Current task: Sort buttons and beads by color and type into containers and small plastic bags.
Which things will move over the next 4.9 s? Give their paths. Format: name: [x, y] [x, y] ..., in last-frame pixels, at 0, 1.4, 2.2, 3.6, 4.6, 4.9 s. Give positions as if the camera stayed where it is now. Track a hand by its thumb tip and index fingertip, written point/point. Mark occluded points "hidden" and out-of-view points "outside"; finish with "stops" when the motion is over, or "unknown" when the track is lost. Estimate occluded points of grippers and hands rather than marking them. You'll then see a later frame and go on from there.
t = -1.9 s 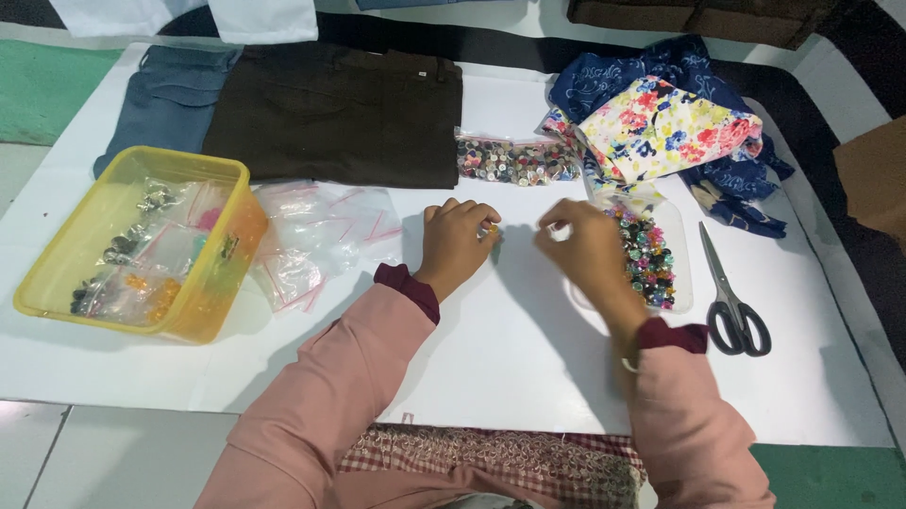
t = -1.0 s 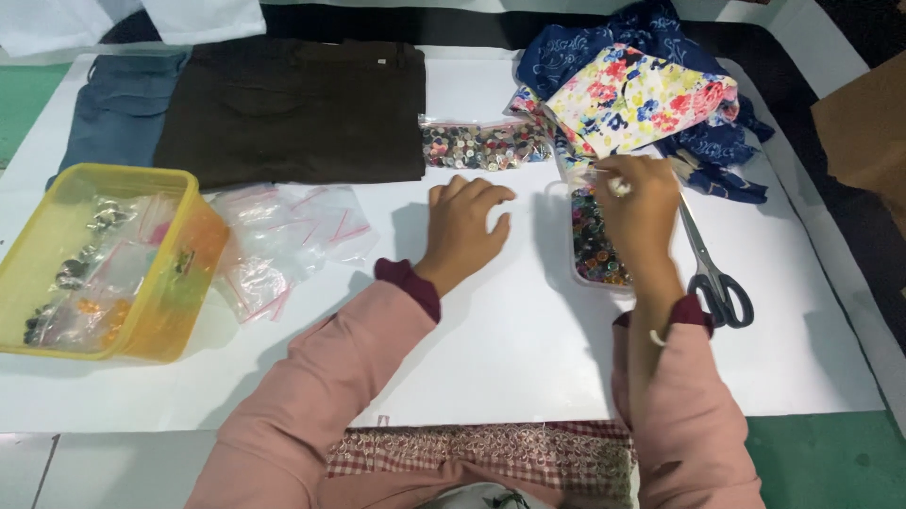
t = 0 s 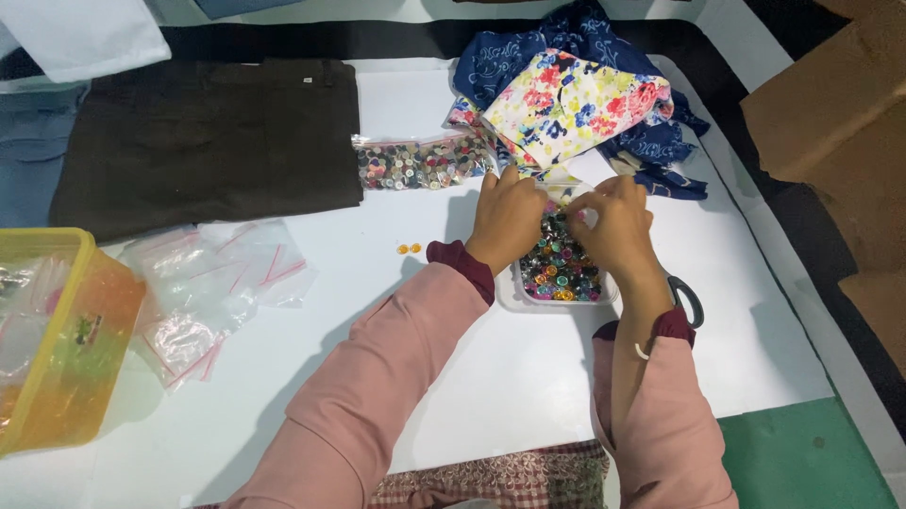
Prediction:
left hand: [533, 209]/[535, 214] [540, 205]/[535, 213] [541, 206]/[540, 210] [387, 253]/[390, 248] [454, 258]/[463, 251] [521, 248]/[521, 248]
right hand: [577, 225]/[571, 213] [576, 217]/[573, 215] [571, 217]/[568, 213] [478, 232]/[469, 220] [547, 220]/[544, 208] [547, 249]/[546, 242]

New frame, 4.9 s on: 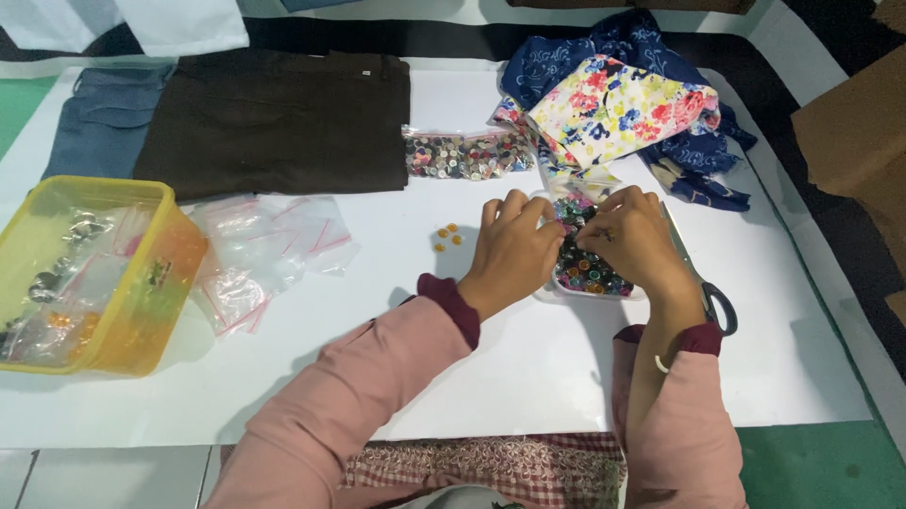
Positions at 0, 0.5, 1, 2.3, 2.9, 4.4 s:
left hand: [557, 236]/[556, 237] [558, 244]/[553, 245] [557, 238]/[553, 244] [438, 260]/[441, 250] [434, 246]/[449, 241] [572, 267]/[566, 267]
right hand: [581, 244]/[581, 237] [597, 242]/[596, 236] [592, 243]/[592, 243] [458, 247]/[465, 243] [536, 201]/[536, 194] [589, 268]/[589, 257]

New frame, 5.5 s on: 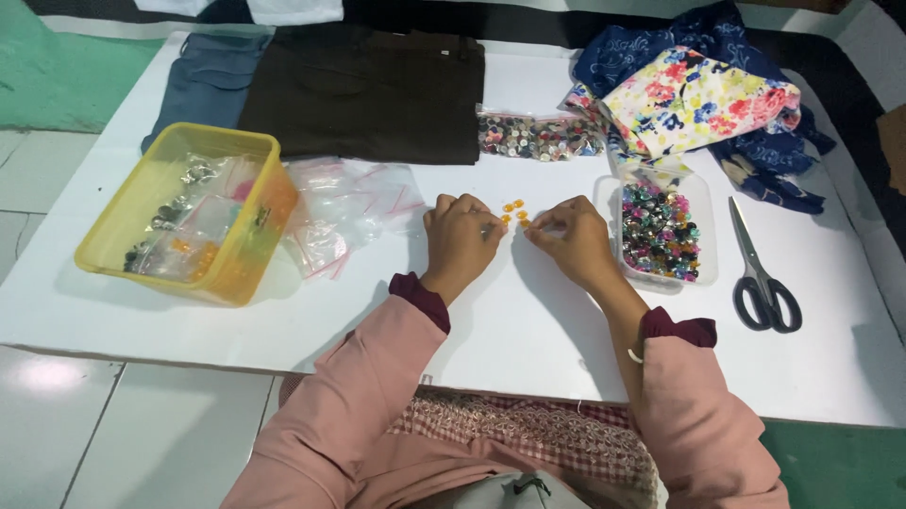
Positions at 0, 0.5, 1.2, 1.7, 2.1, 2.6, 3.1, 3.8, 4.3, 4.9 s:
small clear zip bag: hidden hidden [326, 256] [319, 255] [364, 238] [455, 190] [490, 192] [489, 193] [485, 187] [483, 188]
orange button: [508, 208] [508, 208] [508, 208] [508, 208] [508, 208] [508, 208] [508, 208] [508, 208] [508, 208] [513, 181]
orange button: [518, 204] [518, 204] [518, 204] [518, 204] [518, 204] [518, 204] [518, 204] [521, 203] [523, 203] [514, 182]
left hand: [497, 230]/[497, 232] [493, 231]/[490, 222] [316, 285]/[294, 219] [314, 267]/[315, 249] [336, 221]/[341, 216] [453, 177]/[444, 177] [489, 188]/[486, 186] [497, 206]/[501, 168] [500, 194]/[487, 155] [499, 195]/[486, 155]
right hand: [533, 232]/[536, 228] [534, 220]/[540, 212] [340, 265]/[321, 245] [336, 242]/[328, 239] [381, 211]/[376, 212] [471, 168]/[470, 170] [496, 181]/[500, 184] [508, 193]/[500, 186] [532, 185]/[515, 185] [519, 184]/[514, 171]

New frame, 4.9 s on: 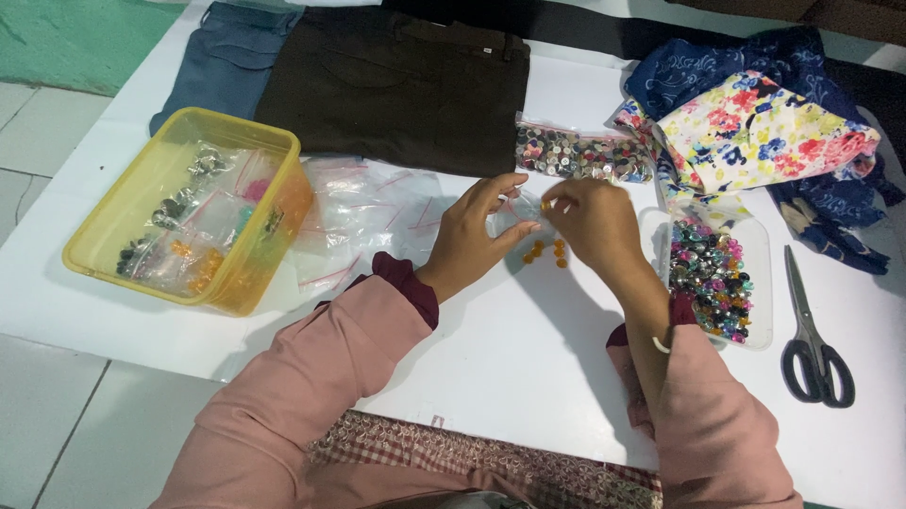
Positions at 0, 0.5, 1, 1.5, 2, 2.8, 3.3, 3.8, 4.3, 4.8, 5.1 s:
orange button: [546, 205] [524, 195] hidden hidden hidden hidden hidden hidden hidden hidden hidden
orange button: [558, 243] [558, 243] [550, 228] [542, 212] [532, 192] hidden hidden hidden hidden hidden hidden
orange button: [559, 252] [559, 252] [559, 252] [559, 252] [559, 252] [556, 217] [554, 191] hidden hidden hidden hidden
orange button: [527, 259] [527, 259] [527, 259] [527, 259] [527, 259] [527, 259] [527, 259] [527, 259] [527, 259] [539, 220] [548, 193]
left hand: [533, 225]/[524, 179] [533, 228]/[525, 177] [532, 226]/[523, 176] [531, 224]/[520, 168] stops
right hand: [553, 211]/[550, 195] [527, 198]/[532, 184] [565, 238]/[553, 228] [550, 245]/[542, 234] [529, 205]/[535, 185] [543, 251]/[534, 232] [557, 203]/[557, 183] [551, 204]/[550, 185] [555, 267]/[549, 260] [542, 249]/[537, 243] [547, 199]/[550, 186]

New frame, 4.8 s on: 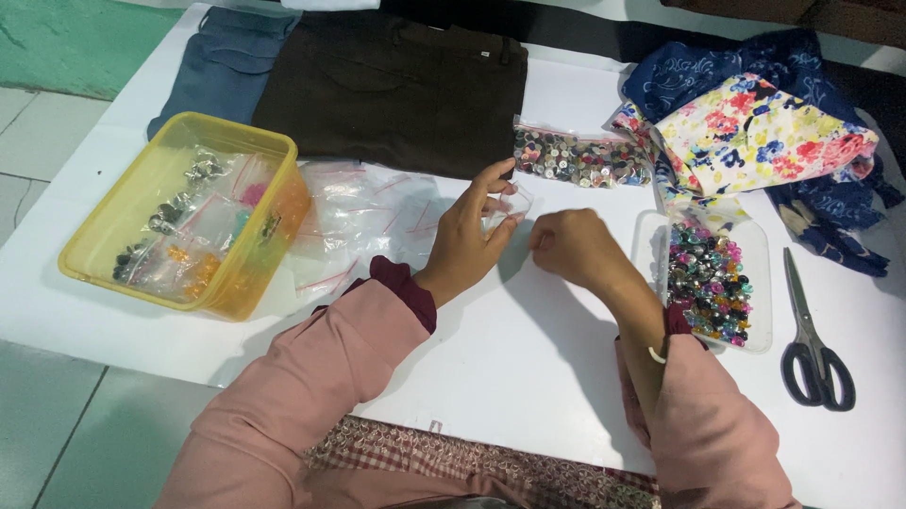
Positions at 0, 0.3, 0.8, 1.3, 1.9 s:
small clear zip bag: [507, 208] [511, 208] [510, 217] [496, 211] [386, 315]
orange button: [537, 223] [545, 196] hidden hidden hidden
left hand: [516, 218]/[511, 164] [517, 225]/[516, 168] [522, 227]/[522, 168] [507, 220]/[509, 163] [376, 306]/[391, 280]
right hand: [540, 253]/[534, 246] [544, 203]/[546, 189] [527, 207]/[522, 196] [529, 208]/[516, 196] [396, 303]/[392, 273]

